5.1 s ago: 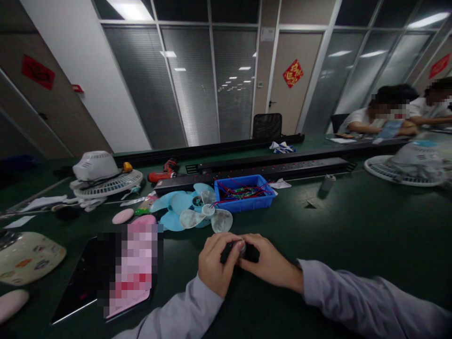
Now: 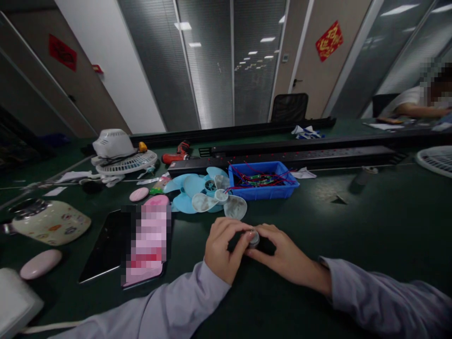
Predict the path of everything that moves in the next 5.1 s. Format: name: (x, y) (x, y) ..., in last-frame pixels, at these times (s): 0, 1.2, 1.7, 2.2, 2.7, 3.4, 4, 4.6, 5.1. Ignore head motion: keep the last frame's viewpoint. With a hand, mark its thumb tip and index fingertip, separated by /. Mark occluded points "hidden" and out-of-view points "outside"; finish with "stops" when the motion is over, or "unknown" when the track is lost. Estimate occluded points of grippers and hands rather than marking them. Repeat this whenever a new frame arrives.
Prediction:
left hand: (249, 232)/(253, 230) (228, 242)/(231, 237) (232, 231)/(237, 225) (245, 233)/(250, 229) (257, 249)/(250, 216) (253, 249)/(242, 216) (250, 248)/(245, 221) (254, 250)/(248, 228) (252, 255)/(243, 216)
right hand: (246, 250)/(243, 240) (247, 253)/(240, 232) (247, 254)/(240, 234) (247, 253)/(243, 240) (261, 248)/(254, 214) (266, 228)/(262, 225) (271, 252)/(263, 245) (255, 232)/(251, 231) (256, 234)/(249, 226)

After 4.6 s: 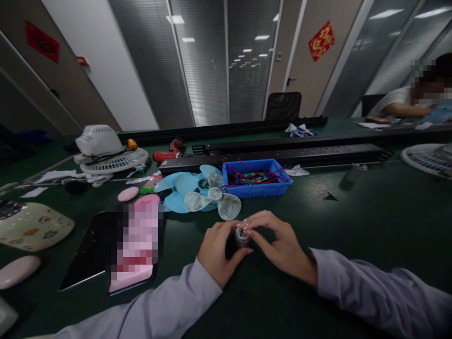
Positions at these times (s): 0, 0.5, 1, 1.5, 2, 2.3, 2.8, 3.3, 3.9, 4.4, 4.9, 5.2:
left hand: (248, 249)/(242, 226) (246, 254)/(236, 215) (240, 248)/(234, 215) (244, 231)/(236, 220) (217, 241)/(213, 234) (219, 242)/(212, 229) (244, 234)/(240, 229) (243, 234)/(243, 221) (234, 228)/(226, 222) (219, 249)/(218, 233) (243, 231)/(238, 227) (244, 234)/(241, 223)
right hand: (249, 231)/(244, 230) (250, 233)/(242, 225) (253, 238)/(244, 219) (241, 249)/(238, 232) (242, 249)/(238, 232) (241, 251)/(237, 231) (241, 250)/(239, 236) stops

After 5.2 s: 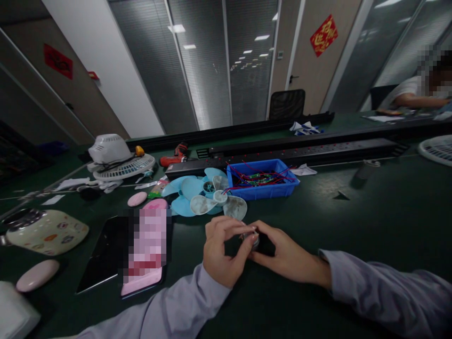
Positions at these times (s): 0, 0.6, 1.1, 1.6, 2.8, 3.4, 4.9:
left hand: (250, 236)/(247, 226) (235, 233)/(230, 227) (220, 237)/(215, 233) (247, 236)/(243, 228) (254, 253)/(240, 227) (258, 254)/(243, 228) (257, 256)/(243, 233)
right hand: (249, 253)/(244, 239) (247, 256)/(242, 239) (248, 257)/(243, 237) (248, 256)/(241, 239) (275, 257)/(269, 251) (253, 235)/(245, 231) (270, 231)/(264, 228)

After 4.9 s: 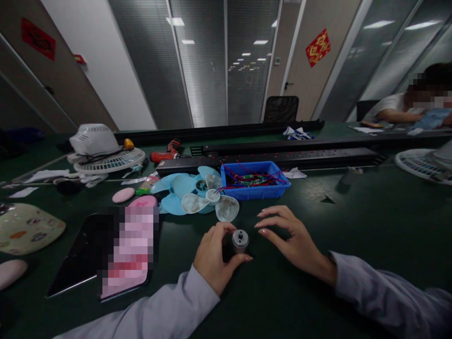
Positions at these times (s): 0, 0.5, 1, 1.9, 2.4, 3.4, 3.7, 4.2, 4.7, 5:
left hand: (248, 257)/(235, 233) (248, 259)/(235, 231) (253, 259)/(236, 225) (215, 259)/(218, 252) (235, 237)/(240, 233) (230, 233)/(234, 229) (217, 256)/(218, 253) (238, 235)/(243, 230) (249, 257)/(234, 218) (245, 254)/(230, 220)
right hand: (261, 232)/(256, 228) (244, 235)/(237, 232) (256, 239)/(242, 218) (241, 257)/(240, 238) (240, 257)/(242, 241) (239, 258)/(243, 242) (240, 258)/(240, 239) (239, 258)/(244, 243) (250, 235)/(243, 222) (242, 236)/(240, 234)

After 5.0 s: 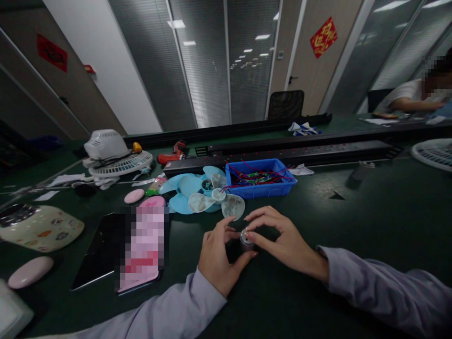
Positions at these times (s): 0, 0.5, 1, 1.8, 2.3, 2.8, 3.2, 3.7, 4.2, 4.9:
left hand: (251, 252)/(236, 218) (251, 252)/(237, 226) (254, 252)/(238, 225) (227, 230)/(220, 223) (248, 230)/(238, 232) (243, 234)/(232, 236) (245, 235)/(241, 230) (253, 253)/(233, 220) (254, 253)/(238, 225) (253, 254)/(240, 226)
right hand: (248, 234)/(246, 232) (270, 246)/(265, 242) (251, 233)/(243, 232) (248, 255)/(242, 232) (248, 256)/(244, 237) (249, 258)/(242, 235) (250, 259)/(243, 238) (255, 243)/(247, 235) (263, 236)/(259, 232) (268, 237)/(262, 232)

